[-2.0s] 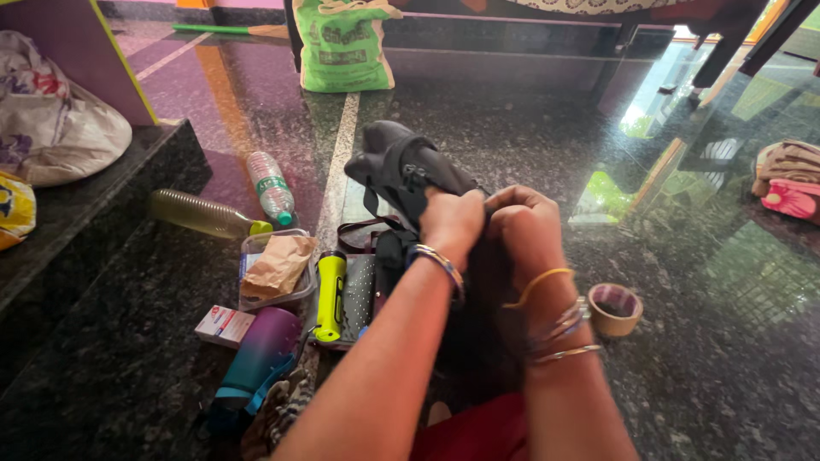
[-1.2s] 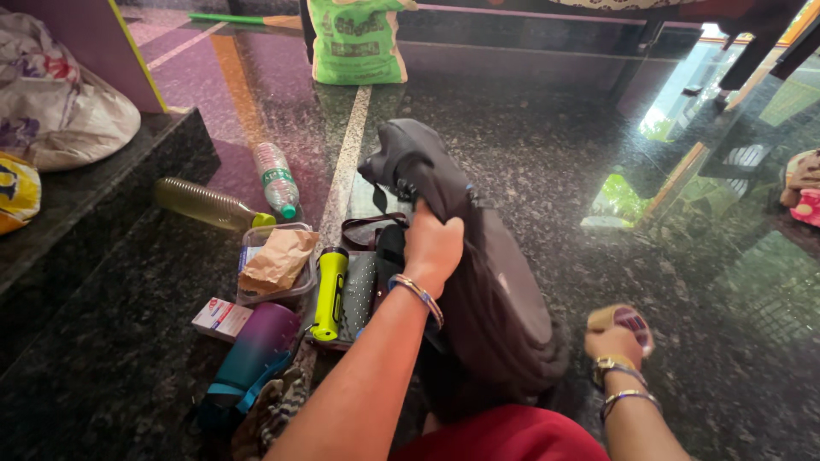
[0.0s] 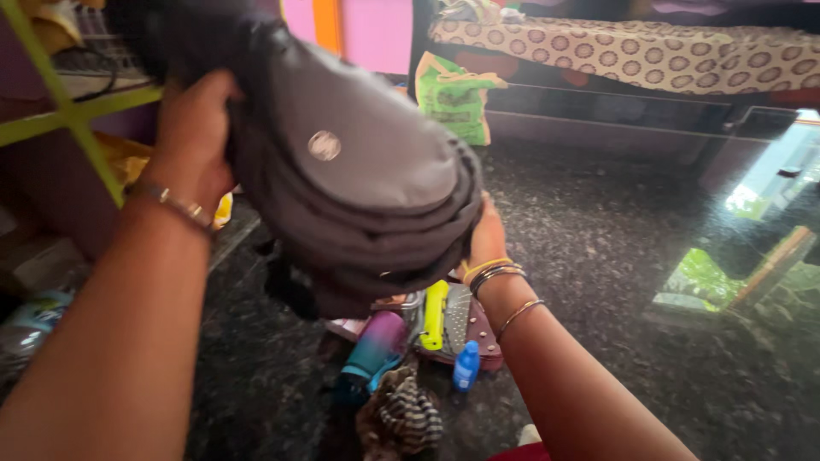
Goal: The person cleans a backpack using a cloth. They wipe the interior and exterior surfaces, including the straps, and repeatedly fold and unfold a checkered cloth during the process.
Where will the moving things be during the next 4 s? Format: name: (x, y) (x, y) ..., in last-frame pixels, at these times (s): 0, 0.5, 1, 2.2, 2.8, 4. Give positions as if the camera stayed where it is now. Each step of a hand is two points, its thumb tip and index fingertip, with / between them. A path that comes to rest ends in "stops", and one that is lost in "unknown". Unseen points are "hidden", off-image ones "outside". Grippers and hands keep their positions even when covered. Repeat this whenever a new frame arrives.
dark grey backpack: (336, 160) (285, 293) (268, 361) (263, 370) (273, 394) (260, 392)
brown tape roll: hidden (426, 236) (417, 257) (457, 253) stops
checkered cloth: (400, 414) (400, 414) (400, 414) (400, 414) (400, 414) (359, 309)
left hand: (236, 82)/(226, 33) (178, 277)/(193, 270) (156, 354)/(168, 379) (129, 361)/(130, 355) (99, 373)/(107, 351) outside/(215, 421)
right hand: (480, 187)/(449, 179) (412, 233)/(406, 251) (403, 285)/(414, 280) (403, 368)/(403, 367) (441, 326)/(444, 327) (352, 308)/(357, 272)

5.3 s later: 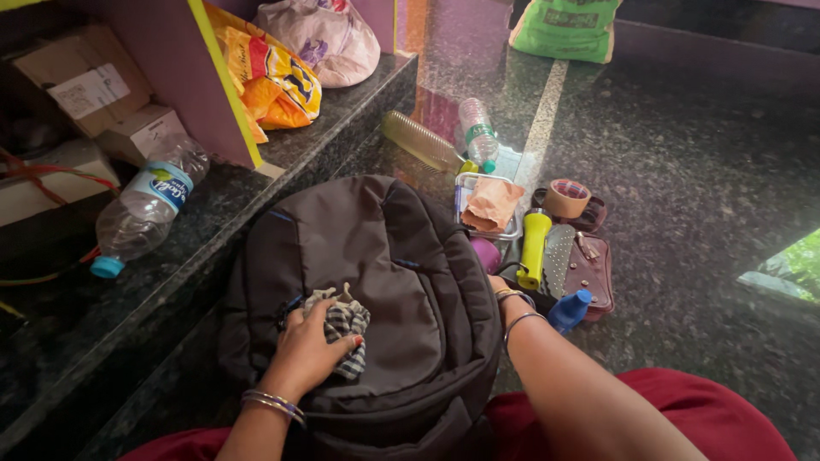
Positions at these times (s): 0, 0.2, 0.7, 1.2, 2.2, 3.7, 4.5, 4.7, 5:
checkered cloth: (336, 330) (335, 333) (340, 328) (342, 328) (336, 334) (379, 294) (379, 263) (381, 306) (422, 299)
teal and purple water bottle: (484, 254) (486, 254) (500, 250) (589, 228) (696, 260) (689, 287) stops
left hand: (358, 342)/(332, 298) (358, 344)/(331, 301) (360, 342)/(335, 303) (372, 367)/(334, 304) (365, 366)/(331, 308) (344, 287)/(345, 280) (283, 292)/(287, 269) (327, 287)/(327, 274) (353, 311)/(343, 294)
right hand: (467, 281)/(473, 298) (467, 273)/(473, 294) (478, 258)/(527, 252) (563, 241)/(599, 195) (631, 276)/(636, 277) (510, 270)/(518, 247) (473, 242)/(476, 223) (426, 296)/(411, 280) (464, 238)/(449, 234)

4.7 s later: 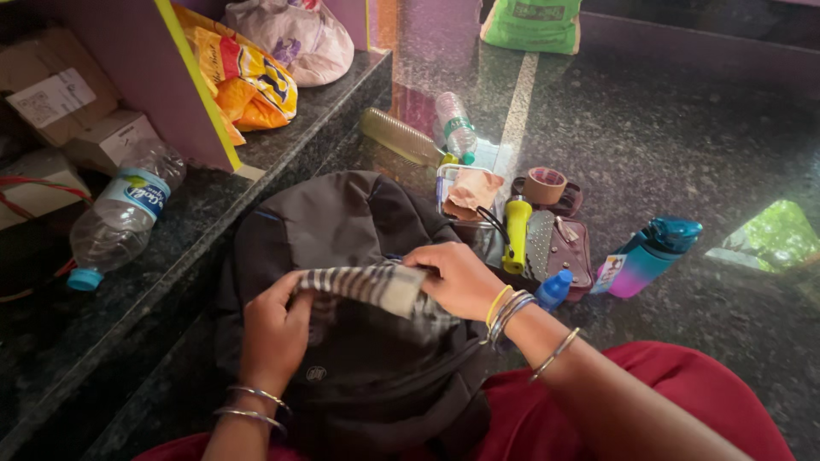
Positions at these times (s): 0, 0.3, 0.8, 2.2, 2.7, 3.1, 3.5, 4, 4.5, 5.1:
checkered cloth: (369, 295) (408, 285) (383, 298) (395, 306) (354, 286) (363, 264) (331, 198) (350, 286) (336, 275) (346, 294)
left hand: (315, 275)/(315, 263) (343, 297)/(332, 282) (257, 286)/(277, 295) (308, 343)/(277, 346) (200, 275)/(210, 283) (200, 243)/(200, 241) (187, 220)/(179, 206) (230, 331)/(226, 322) (188, 319)/(187, 305) (200, 325)/(216, 317)
right hand: (413, 279)/(398, 265) (447, 221)/(433, 218) (486, 197)/(458, 202) (481, 246)/(458, 220) (485, 208)/(474, 178) (479, 173)/(470, 156) (493, 161)/(483, 151) (470, 265)/(462, 251) (472, 250)/(455, 234) (475, 271)/(449, 267)

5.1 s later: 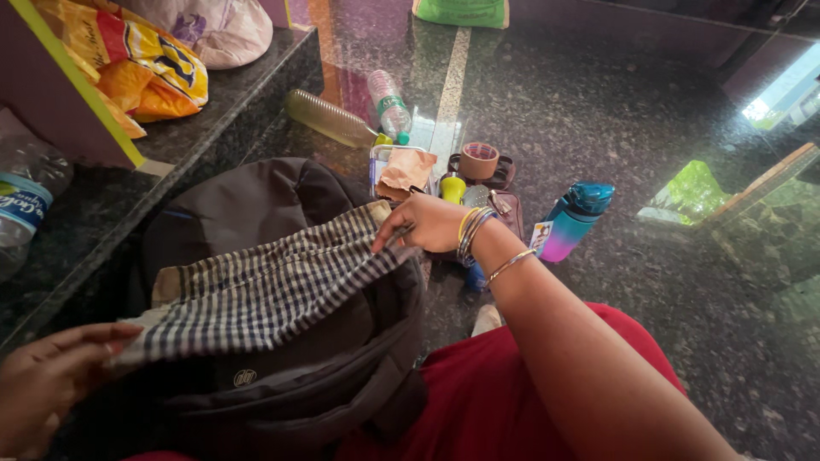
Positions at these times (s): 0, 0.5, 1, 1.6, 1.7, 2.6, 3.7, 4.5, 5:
checkered cloth: (269, 288) (278, 310) (275, 314) (282, 281) (287, 287) (288, 292) (284, 265) (300, 283) (329, 249)
left hand: (100, 341)/(122, 330) (147, 381)/(173, 347) (139, 360)/(143, 345) (161, 319)/(148, 280) (182, 324)/(166, 284) (156, 373)/(148, 385) (133, 341)/(148, 321) (296, 288)/(258, 218) (285, 287)/(280, 229)
right hand: (401, 250)/(375, 248) (414, 253)/(383, 259) (399, 248)/(390, 245) (393, 206)/(365, 170) (393, 230)/(372, 200) (395, 240)/(412, 228) (412, 211)/(400, 201) (282, 211)/(284, 249) (327, 204)/(322, 200)

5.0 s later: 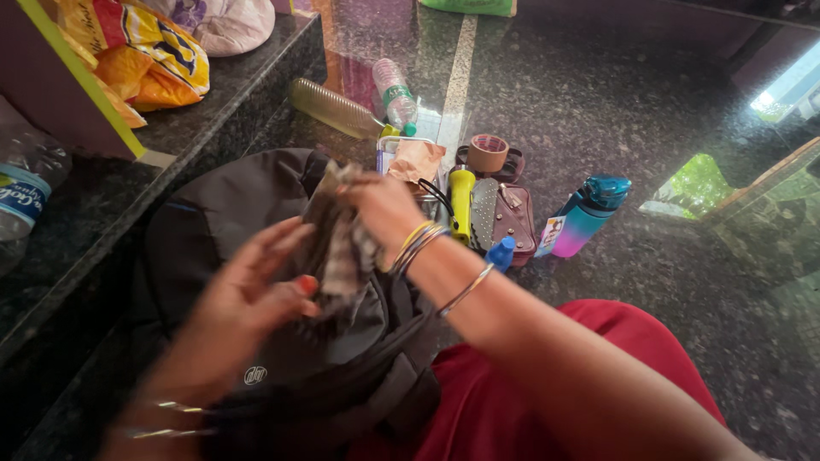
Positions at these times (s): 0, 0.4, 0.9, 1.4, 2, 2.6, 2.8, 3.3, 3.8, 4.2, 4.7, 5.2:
dark grey backpack: (292, 301) (281, 303) (294, 306) (299, 378) (322, 358) (327, 356) (318, 358) (325, 344) (329, 351) stops
checkered cloth: (340, 243) (311, 268) (301, 294) (299, 296) (209, 413) (139, 416) (241, 302) (183, 431) (381, 257) (301, 443) (272, 315) (264, 216)
left hand: (299, 282)/(291, 223) (166, 344)/(101, 338) (199, 345)/(195, 362) (160, 366)/(181, 375) (196, 350)/(206, 330) (147, 312)/(186, 352) (167, 310)/(189, 321) (181, 316)/(200, 328) (215, 346)/(204, 312) (216, 351)/(199, 305) (212, 334)/(202, 312) (194, 317)/(197, 311)
right hand: (338, 198)/(332, 193) (305, 308)/(279, 261) (337, 320)/(322, 299) (331, 277)/(297, 265) (272, 413)/(243, 399) (230, 424)/(181, 441) (280, 278)/(256, 282) (272, 441)/(259, 458) (387, 289)/(388, 274) (323, 395)/(283, 424) (310, 364)/(282, 363) (296, 202)/(298, 203)

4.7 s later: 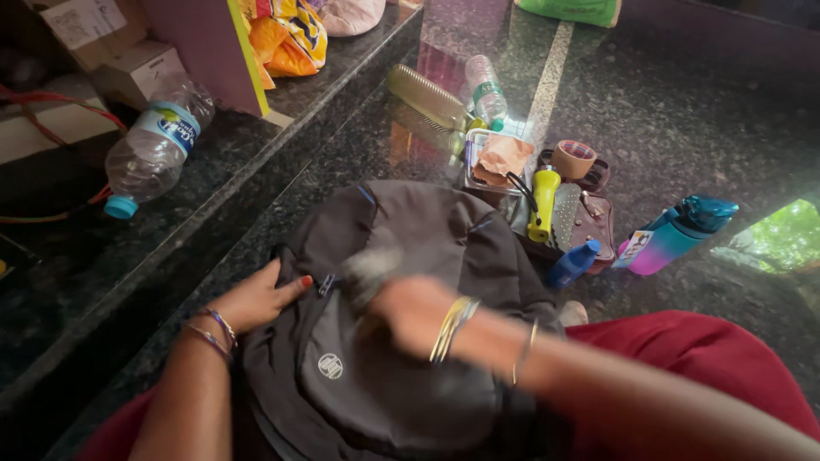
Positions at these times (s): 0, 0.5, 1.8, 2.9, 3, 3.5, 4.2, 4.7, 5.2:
dark grey backpack: (400, 327) (393, 327) (402, 313) (413, 313) (418, 312) (410, 314) (405, 317) (406, 322) (415, 310)
checkered cloth: (372, 275) (364, 188) (281, 278) (309, 377) (354, 328) (332, 303) (420, 288) (469, 225) (263, 350)
left hand: (311, 282)/(299, 262) (294, 266)/(293, 262) (205, 232)/(285, 259) (289, 238)/(303, 252) (302, 259)/(299, 257) (305, 265)/(310, 256) (306, 289)/(298, 249) (308, 292)/(305, 250) (312, 291)/(305, 253)
right hand: (399, 326)/(373, 320) (396, 180)/(395, 181) (310, 259)/(296, 270) (379, 350)/(348, 366) (413, 282)/(361, 293) (400, 332)/(359, 333) (438, 316)/(412, 302) (488, 208)/(487, 206) (356, 396)/(309, 399)

